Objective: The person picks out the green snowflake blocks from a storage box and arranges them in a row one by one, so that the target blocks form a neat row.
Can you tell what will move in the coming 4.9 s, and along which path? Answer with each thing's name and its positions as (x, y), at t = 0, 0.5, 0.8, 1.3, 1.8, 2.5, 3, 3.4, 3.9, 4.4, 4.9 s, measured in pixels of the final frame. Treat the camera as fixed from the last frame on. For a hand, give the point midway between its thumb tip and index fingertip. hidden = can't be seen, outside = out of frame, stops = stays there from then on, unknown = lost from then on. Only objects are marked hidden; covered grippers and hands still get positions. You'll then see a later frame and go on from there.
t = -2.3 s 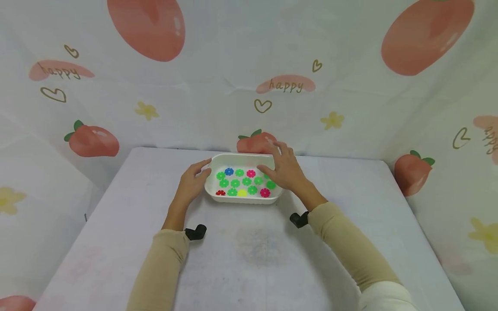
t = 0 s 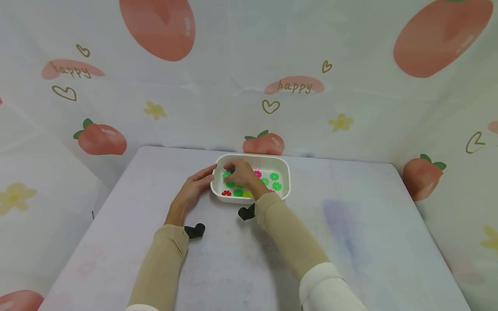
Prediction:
green snowflake block: (226, 175) (226, 176) (224, 176) (228, 170) (237, 161) (259, 150) (280, 152) (290, 159) (298, 172) (296, 181) (295, 183)
right hand: (221, 174) (221, 175) (220, 176) (225, 170) (234, 160) (256, 147) (279, 149) (289, 155) (299, 170) (296, 179) (296, 181)

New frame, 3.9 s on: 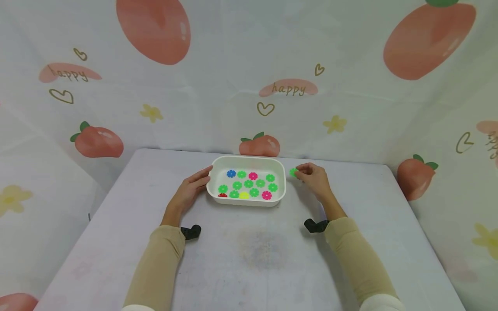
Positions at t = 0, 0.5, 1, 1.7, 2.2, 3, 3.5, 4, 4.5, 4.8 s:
green snowflake block: (293, 173) (291, 182) stops
right hand: (294, 171) (291, 180) (292, 182) (298, 163) (289, 157) (266, 161) (248, 164) (234, 169) (224, 172) (220, 174)

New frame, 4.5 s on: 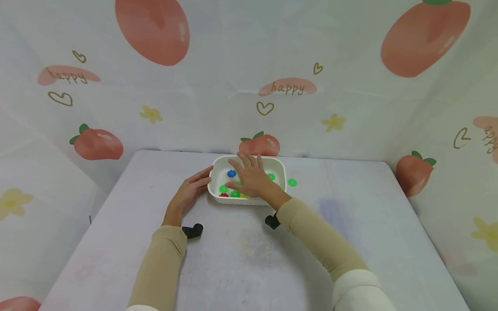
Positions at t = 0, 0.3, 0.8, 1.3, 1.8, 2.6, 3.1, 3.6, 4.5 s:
green snowflake block: (223, 188) (223, 188) (223, 188) (223, 188) (224, 186) (233, 174) (245, 163) (263, 159) (293, 166)
right hand: (224, 172) (221, 174) (219, 181) (218, 189) (221, 187) (229, 174) (241, 163) (259, 157) (291, 163)

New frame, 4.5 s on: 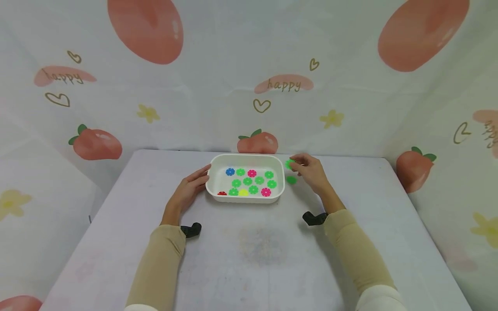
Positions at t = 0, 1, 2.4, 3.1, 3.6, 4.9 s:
green snowflake block: (290, 164) (300, 180) stops
right hand: (288, 161) (300, 177) (302, 160) (284, 158) (265, 161) (230, 177)

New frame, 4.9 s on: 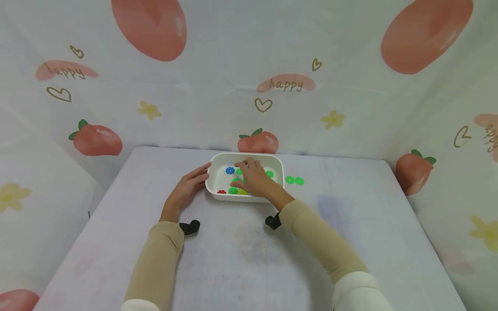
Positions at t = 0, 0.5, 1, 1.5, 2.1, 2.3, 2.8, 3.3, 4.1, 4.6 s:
green snowflake block: (235, 181) (235, 181) (235, 181) (235, 171) (245, 163) (251, 160) (262, 159) (280, 160) (305, 172) (309, 180)
right hand: (231, 176) (229, 178) (230, 181) (230, 172) (241, 162) (247, 159) (259, 158) (278, 158) (306, 171) (311, 179)

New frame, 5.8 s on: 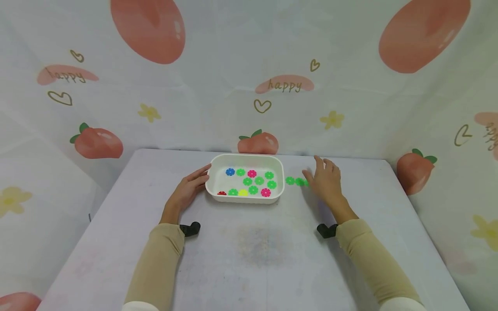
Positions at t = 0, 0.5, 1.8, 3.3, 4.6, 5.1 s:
green snowflake block: (233, 192) (233, 192) (233, 192) (233, 192) (234, 178) (237, 169)
right hand: (309, 165) (298, 159) (255, 159) (225, 181) (231, 179) (235, 168)

